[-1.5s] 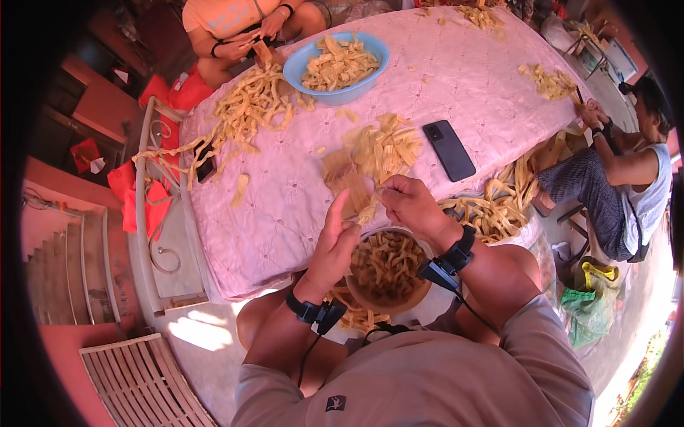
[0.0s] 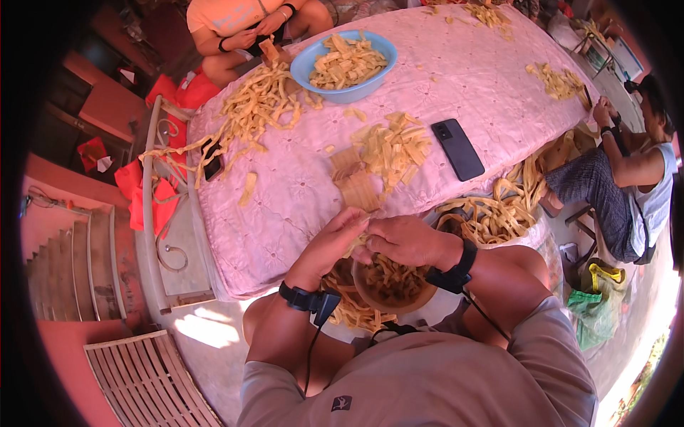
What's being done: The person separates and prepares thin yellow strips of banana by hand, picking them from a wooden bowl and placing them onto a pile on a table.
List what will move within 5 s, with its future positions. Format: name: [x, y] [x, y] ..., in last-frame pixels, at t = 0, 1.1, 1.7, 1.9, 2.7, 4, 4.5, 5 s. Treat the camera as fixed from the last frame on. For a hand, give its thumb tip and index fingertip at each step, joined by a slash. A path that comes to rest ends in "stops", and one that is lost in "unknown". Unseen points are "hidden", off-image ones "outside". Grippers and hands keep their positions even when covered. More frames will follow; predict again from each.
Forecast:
folded pale yellow strip: [357, 240] [357, 230] [360, 198] [359, 195] [374, 221] [419, 297] [434, 295] [413, 294]
left hand: [366, 219]/[373, 223] [349, 211]/[351, 205] [350, 197]/[349, 193] [348, 194]/[348, 191] [365, 211]/[369, 212] [396, 293]/[393, 284] [399, 300]/[418, 294] [399, 299]/[415, 277]
right hand: [371, 242]/[369, 237] [366, 235]/[374, 236] [374, 195]/[374, 190] [372, 190]/[373, 185] [399, 202]/[399, 189] [443, 301]/[429, 301] [459, 303]/[444, 296] [433, 305]/[418, 299]

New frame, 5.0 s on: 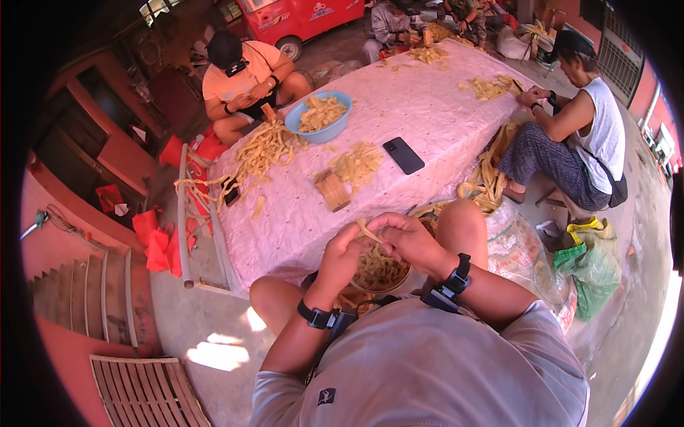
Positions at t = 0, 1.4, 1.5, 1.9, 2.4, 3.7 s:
left hand: [361, 241]/[370, 224] [363, 228]/[375, 227] [363, 228]/[373, 225] [365, 228]/[370, 223] [365, 234]/[377, 231] [375, 241]/[380, 234]
right hand: [382, 234]/[370, 232] [372, 226]/[364, 226] [372, 226]/[363, 226] [373, 225]/[371, 235] [378, 231]/[370, 235] [385, 235]/[379, 221]

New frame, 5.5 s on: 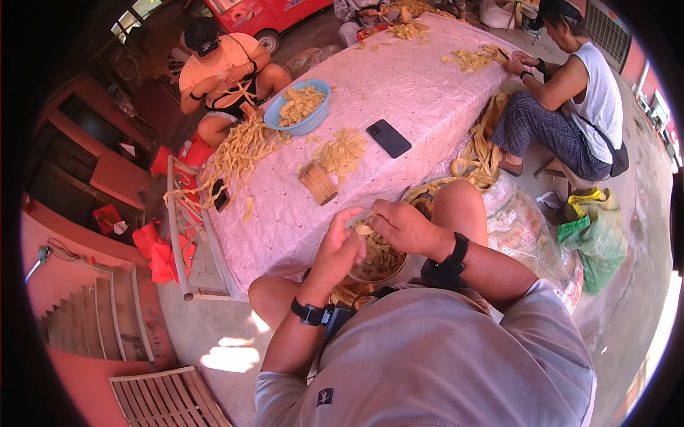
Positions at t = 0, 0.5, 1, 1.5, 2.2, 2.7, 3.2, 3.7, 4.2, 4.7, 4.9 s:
folded pale yellow strip: [362, 230] [370, 229] [353, 227] [319, 200] [321, 199] [316, 202] [321, 190] stops
left hand: [362, 235]/[361, 212] [370, 240]/[373, 226] [359, 237]/[362, 233] [322, 203]/[324, 191] [321, 192]/[323, 194] [315, 195]/[317, 191] [315, 190]/[314, 186] [318, 190]/[319, 190] [315, 192]/[317, 191] [316, 192]/[322, 187] [319, 191]/[324, 187]
right hand: [374, 222]/[377, 222] [374, 224]/[377, 230] [357, 229]/[366, 226] [336, 193]/[339, 208] [320, 201]/[322, 208] [316, 205]/[321, 207] [325, 186]/[327, 189] [329, 184]/[330, 183] [334, 181]/[334, 178] [329, 183]/[333, 190] [327, 191]/[331, 200]

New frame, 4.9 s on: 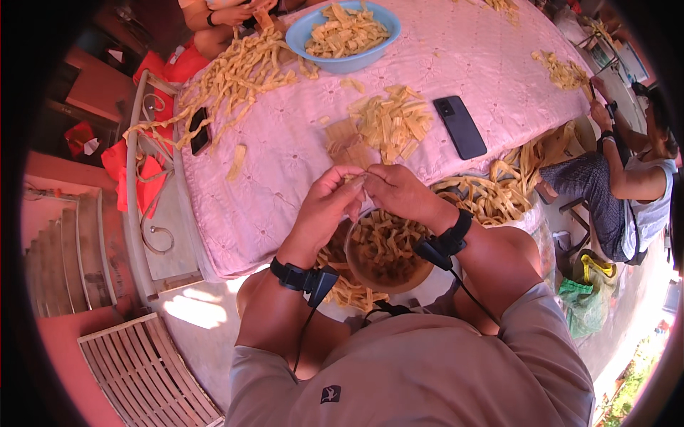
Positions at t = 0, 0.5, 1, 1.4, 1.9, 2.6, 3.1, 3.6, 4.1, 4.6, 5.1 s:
folded pale yellow strip: [357, 178] [386, 207] hidden hidden hidden hidden hidden hidden hidden hidden hidden
long pale yellow strip: hidden hidden hidden hidden hidden hidden hidden [345, 280] [311, 311] [316, 307] [322, 222]
left hand: [356, 181]/[362, 173] [355, 206]/[356, 191] [333, 219]/[332, 205] [325, 222]/[323, 208] [333, 265]/[331, 261] [344, 284]/[348, 269] [361, 282]/[364, 267] [336, 269]/[325, 273] [291, 284]/[298, 283] [303, 390]/[317, 378] [285, 399]/[303, 384]
right hand: [367, 183]/[368, 196] [386, 204]/[392, 213] [415, 233]/[418, 234] [387, 256]/[380, 242] [404, 275]/[403, 267] [385, 288]/[383, 282] [389, 283]/[389, 278] [389, 270]/[388, 265] [371, 271]/[364, 267] [338, 302]/[325, 289] [388, 255]/[377, 244]

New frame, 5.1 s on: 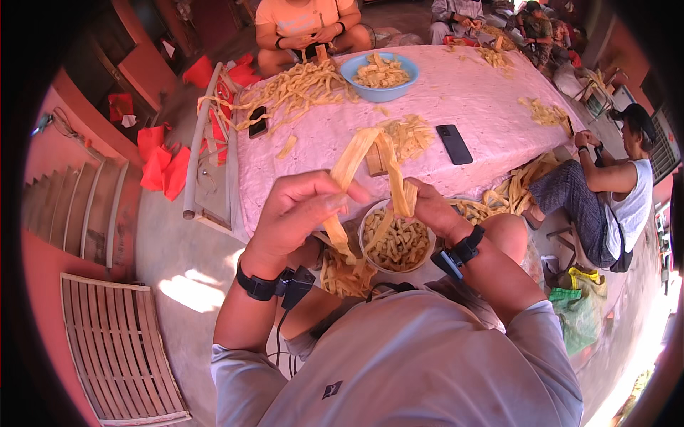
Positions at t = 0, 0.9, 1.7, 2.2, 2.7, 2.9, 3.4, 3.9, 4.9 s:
long pale yellow strip: [371, 137] [340, 223] [398, 193] [387, 174] [383, 169] [373, 169] [369, 175] [387, 175] [383, 172]
left hand: [337, 198]/[346, 206] [301, 163]/[309, 160] [398, 215]/[404, 227] [380, 183]/[383, 175] [377, 189]/[392, 181] [374, 175]/[386, 170] [369, 169]/[385, 170] [376, 176]/[389, 170] [377, 180]/[380, 160]
right hand: [399, 202]/[391, 197] [391, 263]/[387, 266] [419, 156]/[411, 157] [406, 160]/[406, 162] [398, 158]/[397, 159] [388, 173]/[386, 172] [378, 173]/[374, 172] [387, 166]/[382, 180] [397, 168]/[401, 166]

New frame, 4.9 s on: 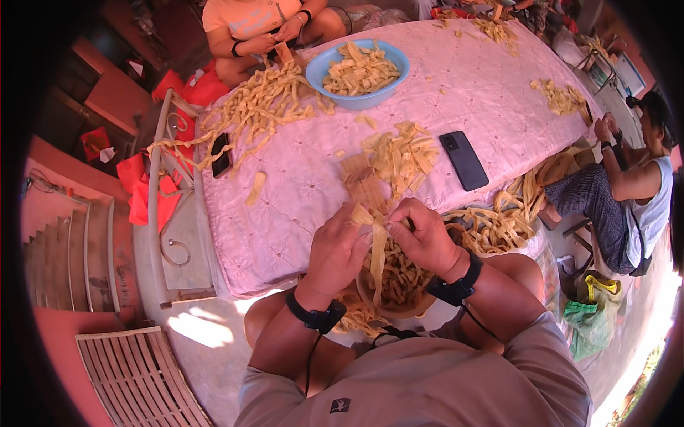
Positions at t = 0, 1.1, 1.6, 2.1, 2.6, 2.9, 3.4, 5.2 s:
long pale yellow strip: [375, 230] [373, 229] [377, 234] [367, 233] [373, 238] [388, 230] [381, 255] [371, 253]
left hand: [369, 238]/[369, 211] [376, 240]/[381, 231] [378, 244]/[388, 239] [366, 234]/[366, 228] [371, 247]/[369, 205] [374, 251]/[371, 211] [383, 247]/[386, 243] [365, 236]/[370, 232]
right hand: [393, 223]/[398, 220] [391, 233]/[387, 215] [395, 238]/[377, 221] [385, 233]/[382, 208] [388, 234]/[389, 228] [405, 211]/[406, 215] [384, 234]/[386, 230] [387, 255]/[391, 257]

